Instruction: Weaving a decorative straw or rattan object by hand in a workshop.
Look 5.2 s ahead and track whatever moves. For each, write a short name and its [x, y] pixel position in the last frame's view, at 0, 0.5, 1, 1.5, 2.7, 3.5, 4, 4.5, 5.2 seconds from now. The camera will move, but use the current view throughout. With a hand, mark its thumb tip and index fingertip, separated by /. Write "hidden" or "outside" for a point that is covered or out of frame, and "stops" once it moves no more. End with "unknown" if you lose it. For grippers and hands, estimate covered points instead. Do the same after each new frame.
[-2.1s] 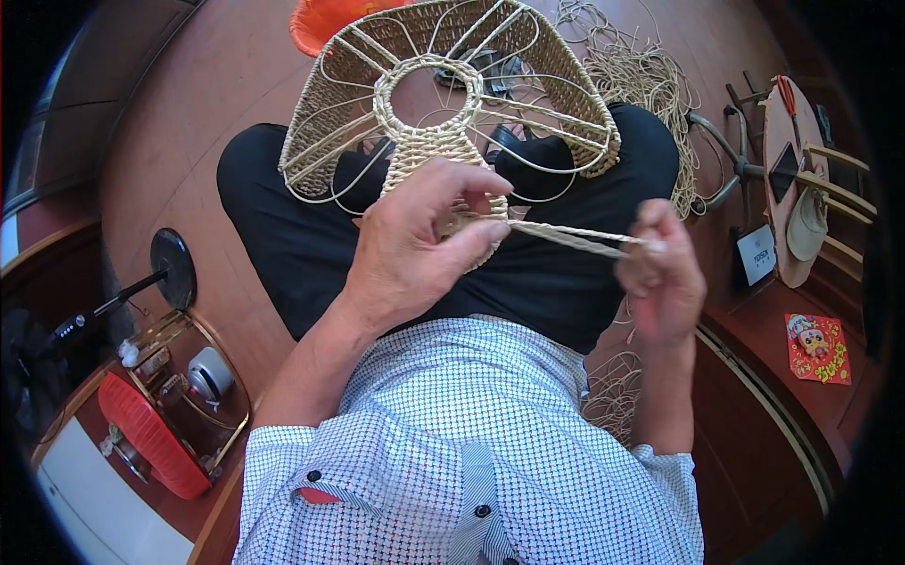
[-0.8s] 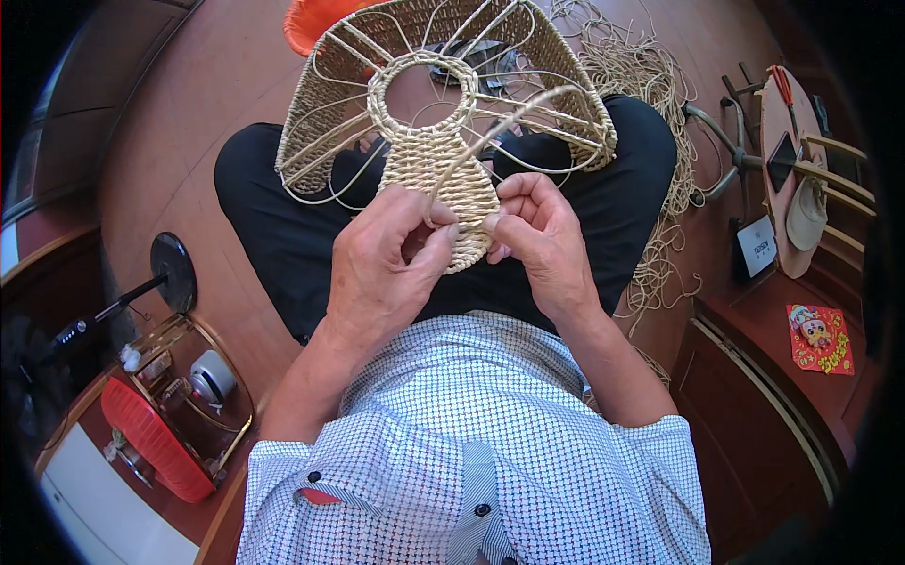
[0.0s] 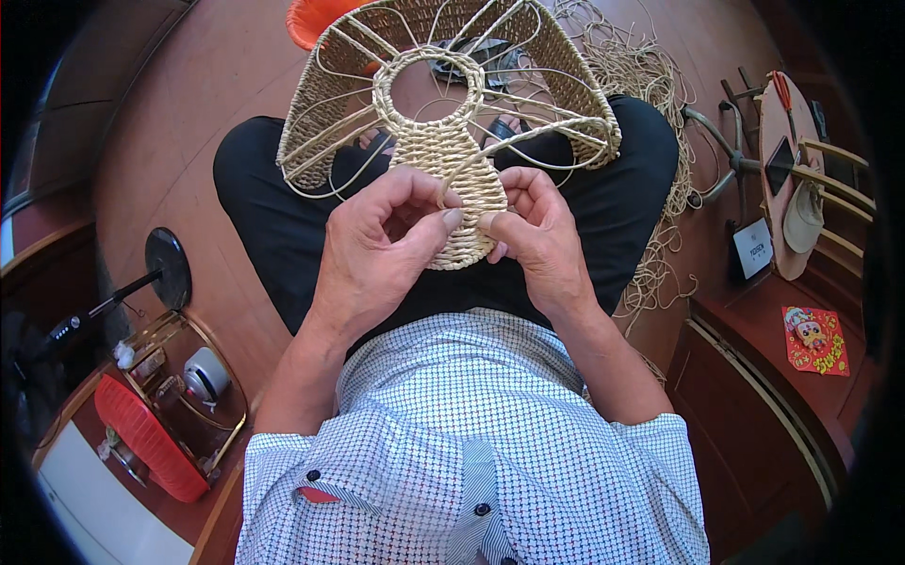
twisted straw weaving strand: [520, 137] [487, 169] [501, 183] [512, 168] hidden [517, 172] [522, 169] stops
left hand: [450, 221]/[451, 210] [405, 188]/[410, 172] [410, 223]/[417, 210] [416, 232]/[423, 219] unknown
right hand: [487, 215]/[495, 183] [490, 215]/[487, 182] [490, 213]/[475, 191] [489, 218]/[464, 212] [492, 215]/[469, 221] [488, 217]/[468, 213] [486, 217]/[465, 222] stops

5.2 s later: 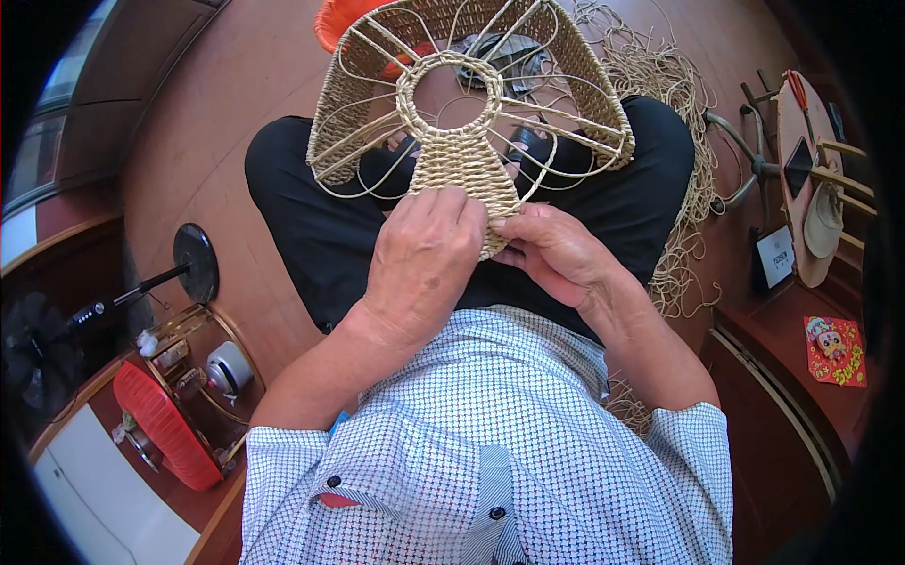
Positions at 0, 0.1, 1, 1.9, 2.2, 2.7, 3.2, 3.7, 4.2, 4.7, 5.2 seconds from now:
woven straw basket on wire frame: [455, 130] [456, 132] [455, 130] [454, 129] [455, 130] [427, 126] [427, 126] [462, 137] [458, 140] [473, 134] [463, 136]
twisted straw weaving strand: [543, 171] [542, 173] [547, 188] [537, 183] [329, 237] [395, 275] [506, 276] [482, 279] [481, 282] [543, 287] [533, 246]
left hand: [462, 230]/[464, 224] [461, 231]/[467, 225] [460, 228]/[445, 222] [381, 206]/[378, 210] [230, 216]/[241, 201] [387, 330]/[417, 330] [337, 183]/[365, 161] [390, 118]/[383, 140] [399, 136]/[389, 152] [399, 116]/[394, 131] [428, 245]/[427, 229]
right hand: [496, 218]/[482, 219] [495, 218]/[484, 219] [498, 220]/[486, 194] [494, 230]/[503, 190] [493, 232]/[507, 185] [482, 294]/[441, 249] [524, 217]/[507, 207] [495, 197]/[492, 191] [502, 208]/[498, 205] [570, 197]/[549, 205] [551, 242]/[558, 238]

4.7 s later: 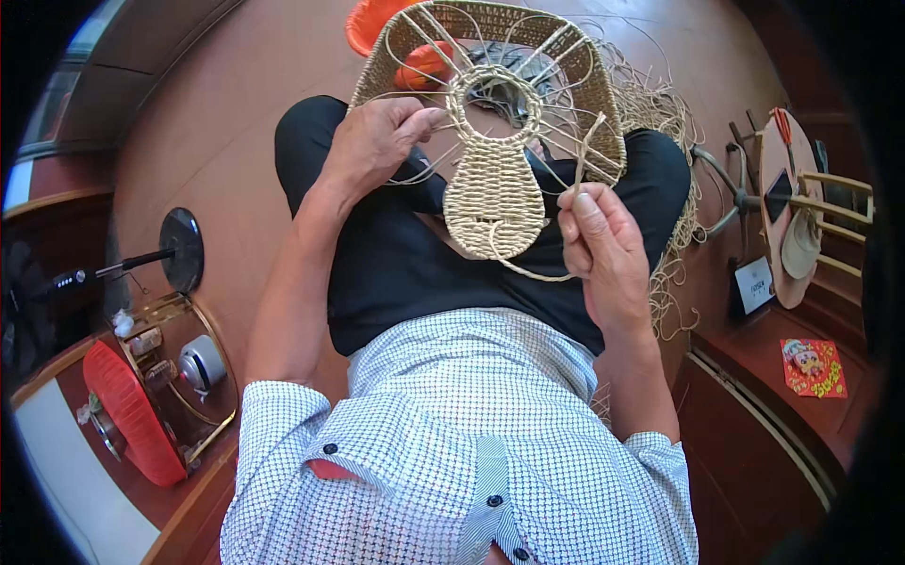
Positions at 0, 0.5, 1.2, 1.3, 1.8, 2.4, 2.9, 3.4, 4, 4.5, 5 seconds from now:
twisted straw weaving strand: [554, 277] [544, 243] [524, 254] [529, 259] [528, 263] [519, 264] [508, 263] [472, 233] stops
left hand: [430, 114]/[420, 129] [447, 234]/[449, 218] [469, 263]/[471, 229] [469, 264]/[472, 230] [472, 263]/[471, 230] [452, 233]/[436, 200] [465, 235]/[464, 201] [460, 236]/[450, 196] [456, 238]/[448, 197] [462, 237]/[436, 180] [461, 239]/[435, 178]
right hand: [583, 197]/[564, 203] [560, 240]/[566, 237] [535, 239]/[546, 238] [536, 233]/[546, 234] [530, 220]/[541, 228] [514, 212]/[529, 221] [507, 223]/[513, 217] [489, 243]/[481, 228] stops

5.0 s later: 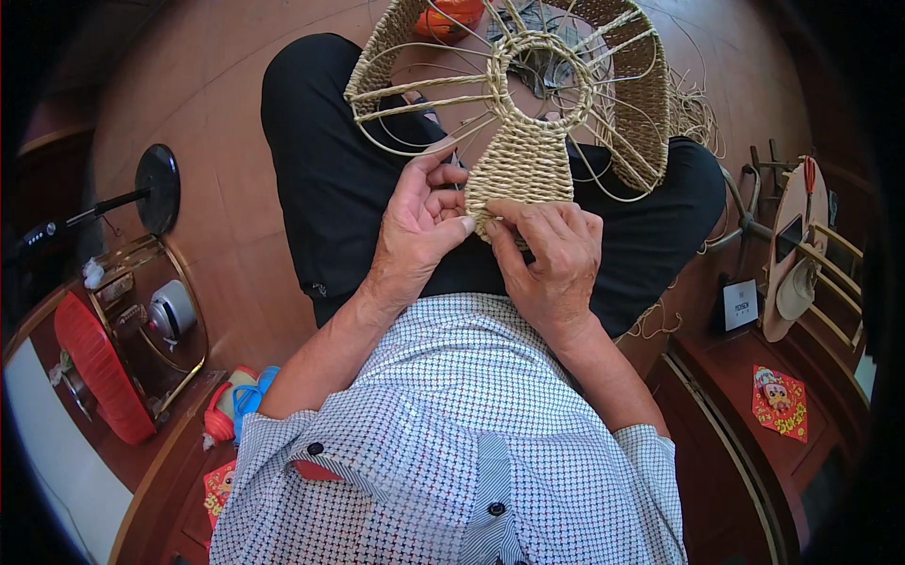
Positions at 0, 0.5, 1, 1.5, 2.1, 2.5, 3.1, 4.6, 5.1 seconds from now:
twisted straw weaving strand: [488, 218] hidden hidden hidden [467, 220] [393, 205] [383, 202] [347, 226] [355, 234]
left hand: [475, 222]/[453, 145] [474, 229]/[445, 134] [452, 228]/[447, 133] [449, 225]/[452, 134] [462, 232]/[457, 187] [303, 157]/[334, 146] [329, 190]/[308, 140] [463, 208]/[475, 198] [464, 207]/[474, 197]
right hand: [499, 229]/[502, 211] [500, 228]/[504, 216] [499, 229]/[502, 219] [497, 229]/[504, 221] [492, 235]/[505, 225] [600, 212]/[596, 200] [547, 227]/[539, 200] [525, 221]/[514, 193] [540, 247]/[570, 230]

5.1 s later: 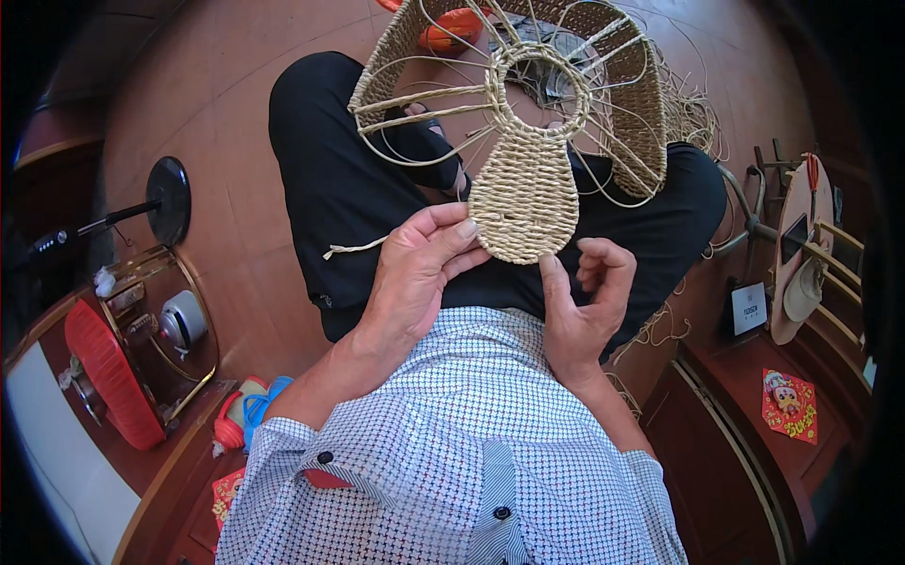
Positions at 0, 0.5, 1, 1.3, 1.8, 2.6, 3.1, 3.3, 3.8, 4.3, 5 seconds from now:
woven straw basket on wire frame: [532, 133] [532, 134] [532, 134] [531, 135] [531, 135] [528, 116] [531, 130] [531, 127] [544, 125] [556, 128] [564, 133]
twisted straw weaving strand: [362, 247] [363, 247] [364, 248] [365, 244] [366, 242] [371, 244] [369, 240] [443, 196] [415, 149] [442, 223] [491, 221]
left hand: [468, 219]/[478, 209] [471, 220]/[462, 197] [476, 222]/[467, 202] [478, 224]/[470, 196] [477, 225]/[472, 192] [472, 221]/[464, 176] [473, 220]/[458, 171] [467, 230]/[448, 175] [413, 210]/[418, 205] [416, 187]/[432, 158] [473, 223]/[474, 216]
right hand: [543, 257]/[572, 239] [499, 248]/[498, 226] [499, 249]/[501, 227] [501, 245]/[506, 225] [503, 240]/[508, 230] [484, 243]/[480, 227] [484, 239]/[492, 216] [496, 246]/[506, 233] [609, 244]/[602, 223] [525, 220]/[515, 193] [517, 229]/[506, 195]

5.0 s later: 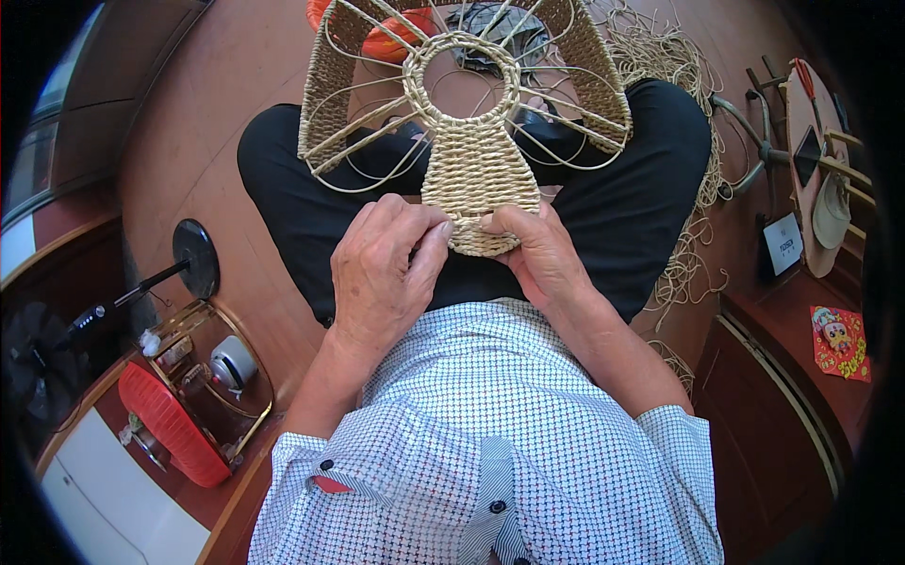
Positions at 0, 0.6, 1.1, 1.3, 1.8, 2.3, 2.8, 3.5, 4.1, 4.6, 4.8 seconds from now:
woven straw basket on wire frame: [467, 120] [473, 121] [474, 124] [476, 125] [480, 124] [476, 124] [477, 125] stops
left hand: [438, 227]/[437, 220] [438, 224]/[432, 222] [459, 226]/[446, 228] [463, 225]/[450, 222] [447, 224]/[447, 209] [448, 219]/[450, 206] [472, 220]/[476, 209] [479, 217]/[477, 207] [474, 221]/[473, 211] [477, 213]/[475, 205] [493, 217]/[494, 203]
right hand: [489, 220]/[477, 189] [489, 222]/[474, 189] [489, 221]/[477, 188] [490, 219]/[479, 188] [489, 220]/[472, 197] [487, 223]/[484, 191] [489, 225]/[498, 183] [501, 231]/[500, 182] [506, 230]/[496, 180] [530, 208]/[511, 179] [531, 207]/[517, 178]

